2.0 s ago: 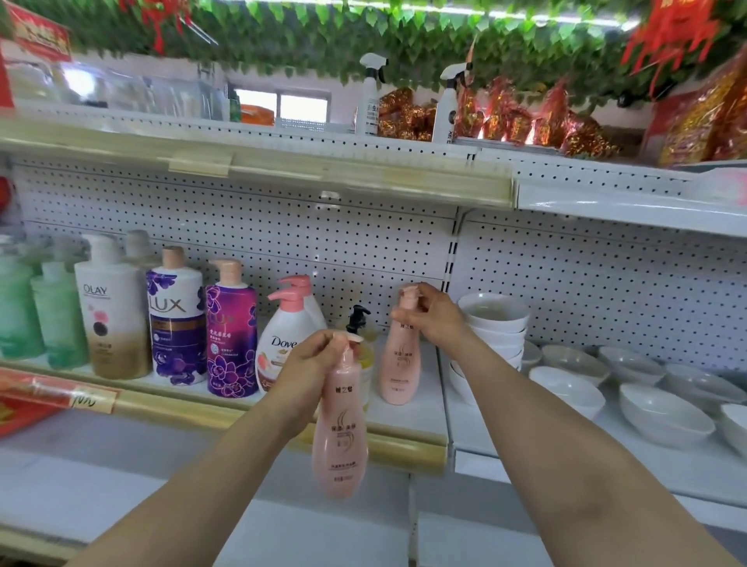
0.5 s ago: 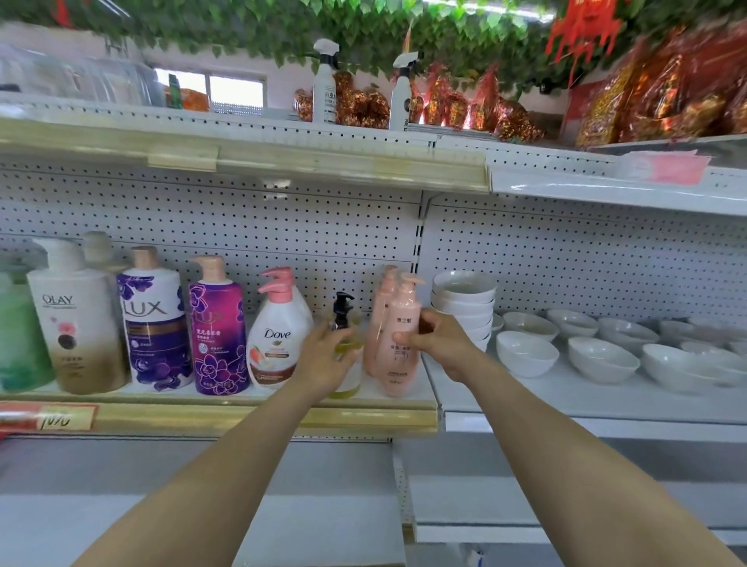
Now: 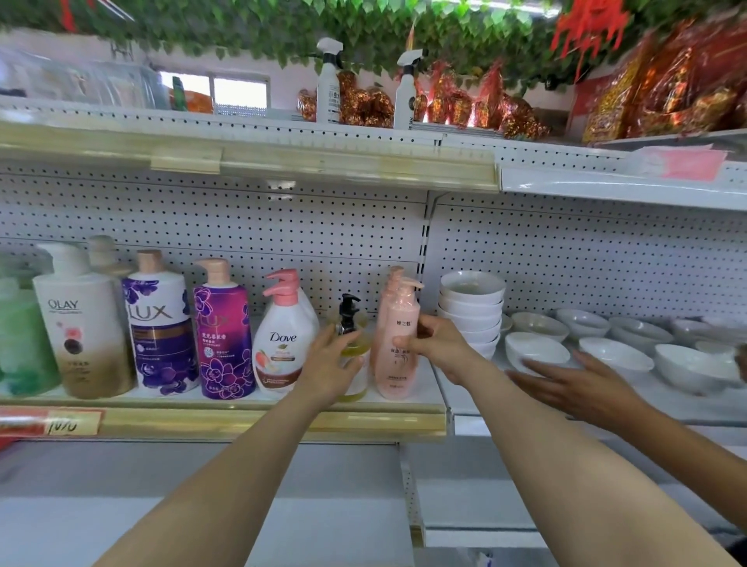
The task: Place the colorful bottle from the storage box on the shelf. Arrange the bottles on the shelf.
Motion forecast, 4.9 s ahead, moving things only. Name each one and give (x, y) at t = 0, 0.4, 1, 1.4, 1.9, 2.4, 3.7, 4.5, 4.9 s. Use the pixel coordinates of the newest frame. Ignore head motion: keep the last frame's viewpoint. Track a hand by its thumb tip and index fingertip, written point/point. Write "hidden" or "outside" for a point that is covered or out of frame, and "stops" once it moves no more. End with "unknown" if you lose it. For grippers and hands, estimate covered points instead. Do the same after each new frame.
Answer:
left hand: (362, 356)/(359, 328) (363, 356)/(359, 327) (292, 328)/(278, 300) (54, 405)/(29, 358) outside outside outside outside outside
right hand: (394, 344)/(397, 324) (394, 346)/(402, 327) (353, 334)/(382, 300) (140, 406)/(207, 336) outside outside outside outside outside

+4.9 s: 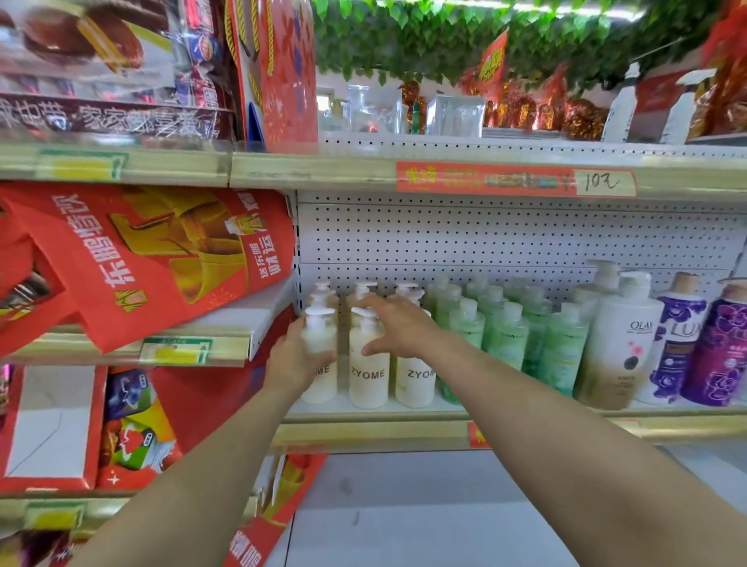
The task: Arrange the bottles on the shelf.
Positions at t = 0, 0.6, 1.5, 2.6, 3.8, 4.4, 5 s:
green pump bottle: (463, 345) (463, 345) (463, 345) (473, 362) (497, 354) stops
green pump bottle: (505, 341) (505, 341) (505, 341) (523, 357) (580, 359) (650, 328) (650, 328)
green pump bottle: (561, 350) (561, 350) (561, 350) (561, 350) (575, 360) (594, 357) (636, 359)
left hand: (339, 358)/(307, 319) (336, 363)/(311, 334) (409, 331)/(367, 282) (495, 335)/(453, 309) (531, 342)/(526, 294) (569, 338)/(564, 294) (562, 352)/(564, 320)
right hand: (361, 351)/(360, 299) (358, 351)/(359, 305) (441, 294)/(459, 265) (509, 338)/(504, 301) (558, 345)/(541, 313) (602, 289)/(613, 257) (619, 307)/(622, 292)

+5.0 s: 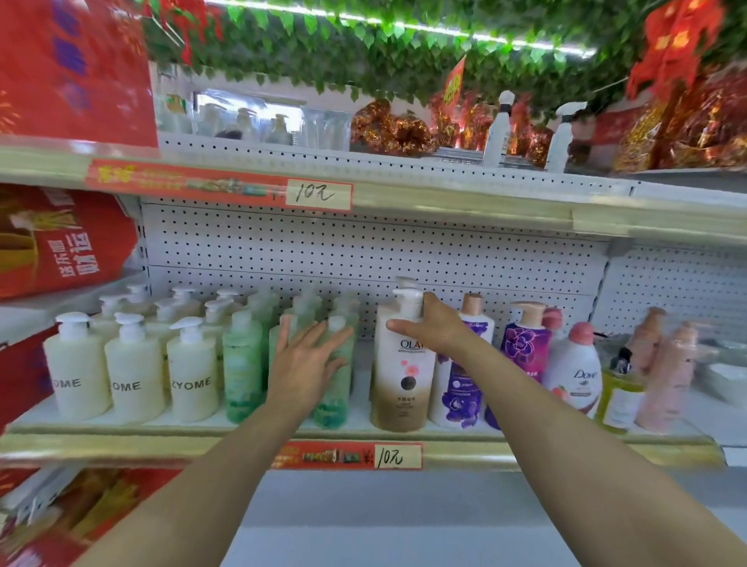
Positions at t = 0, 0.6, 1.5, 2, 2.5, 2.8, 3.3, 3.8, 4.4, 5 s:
white and gold OLAY pump bottle: (403, 362) (403, 363) (397, 363) (398, 366) (398, 366) (393, 366) (381, 367) stops
white and gold OLAY pump bottle: (396, 299) (396, 299) (396, 299) (396, 299) (409, 296) (412, 306) (408, 321) (401, 313) (379, 301) (379, 301)
left hand: (340, 369)/(346, 335) (340, 363)/(345, 332) (358, 350)/(350, 316) (406, 336)/(392, 307) (412, 342)/(391, 310) (406, 340)/(381, 315) (390, 344)/(371, 327) (391, 346)/(371, 316) (350, 359)/(352, 318) (362, 356)/(350, 300)
right hand: (391, 324)/(410, 310) (389, 324)/(410, 307) (382, 327)/(401, 310) (379, 295)/(395, 307) (410, 265)/(413, 292) (407, 257)/(416, 288) (385, 281)/(394, 282) (385, 269)/(392, 272) (388, 343)/(391, 312) (391, 344)/(395, 311)

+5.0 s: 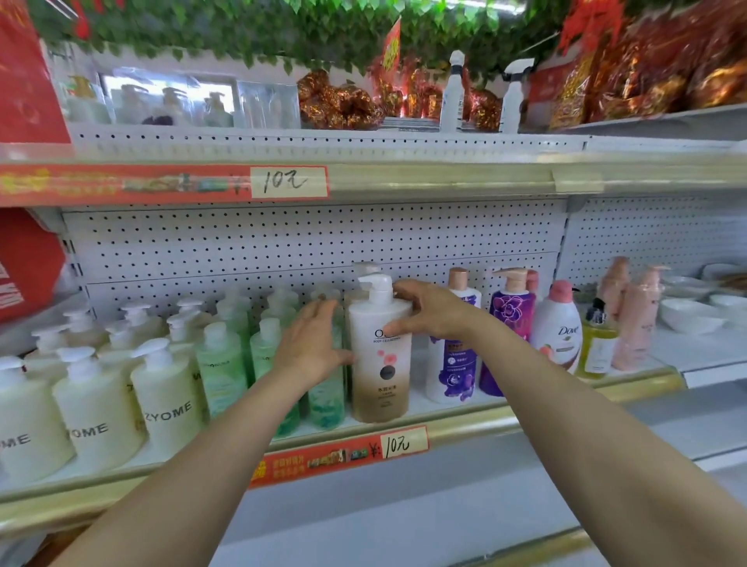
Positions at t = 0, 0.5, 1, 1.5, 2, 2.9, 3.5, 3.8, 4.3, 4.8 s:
magenta LUX pump bottle: (510, 318) (510, 318) (510, 318) (510, 318) (510, 318) (517, 339) (502, 341) stops
left hand: (356, 349)/(333, 292) (406, 332)/(394, 296) (400, 336)/(394, 298) (399, 341)/(393, 301) (398, 341)/(394, 302) (465, 331)/(461, 290) (458, 338)/(459, 292) (479, 327)/(461, 292) (521, 320)/(513, 283) (513, 324)/(508, 288)
right hand: (386, 332)/(383, 297) (447, 311)/(441, 266) (443, 318)/(439, 274) (441, 317)/(438, 275) (435, 317)/(433, 275) (508, 316)/(506, 270) (496, 320)/(490, 272) (506, 307)/(505, 255) (555, 309)/(550, 294) (549, 302)/(539, 294)

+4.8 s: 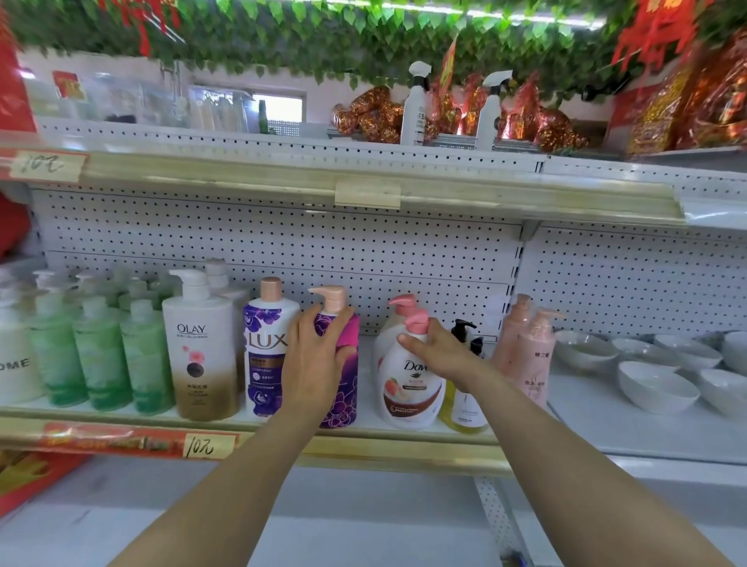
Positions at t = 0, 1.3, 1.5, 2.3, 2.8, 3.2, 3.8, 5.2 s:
pink pump bottle: (531, 362) (531, 362) (531, 362) (531, 362) (531, 362) (531, 362) (527, 375) (509, 372)
white Dove bottle with pink pump: (412, 376) (396, 375) (406, 373) stops
left hand: (346, 348)/(345, 307) (359, 355)/(352, 310) (386, 374)/(382, 325) (413, 386)/(416, 335) (413, 382)/(416, 335) (413, 381)/(415, 335) (463, 410)/(468, 367) (471, 416)/(467, 366)
right hand: (399, 331)/(411, 323) (405, 329)/(423, 317) (448, 329)/(486, 306) (447, 379)/(465, 349) (443, 372)/(454, 349) (442, 371)/(453, 346) (539, 349)/(565, 341) (511, 395)/(522, 378)

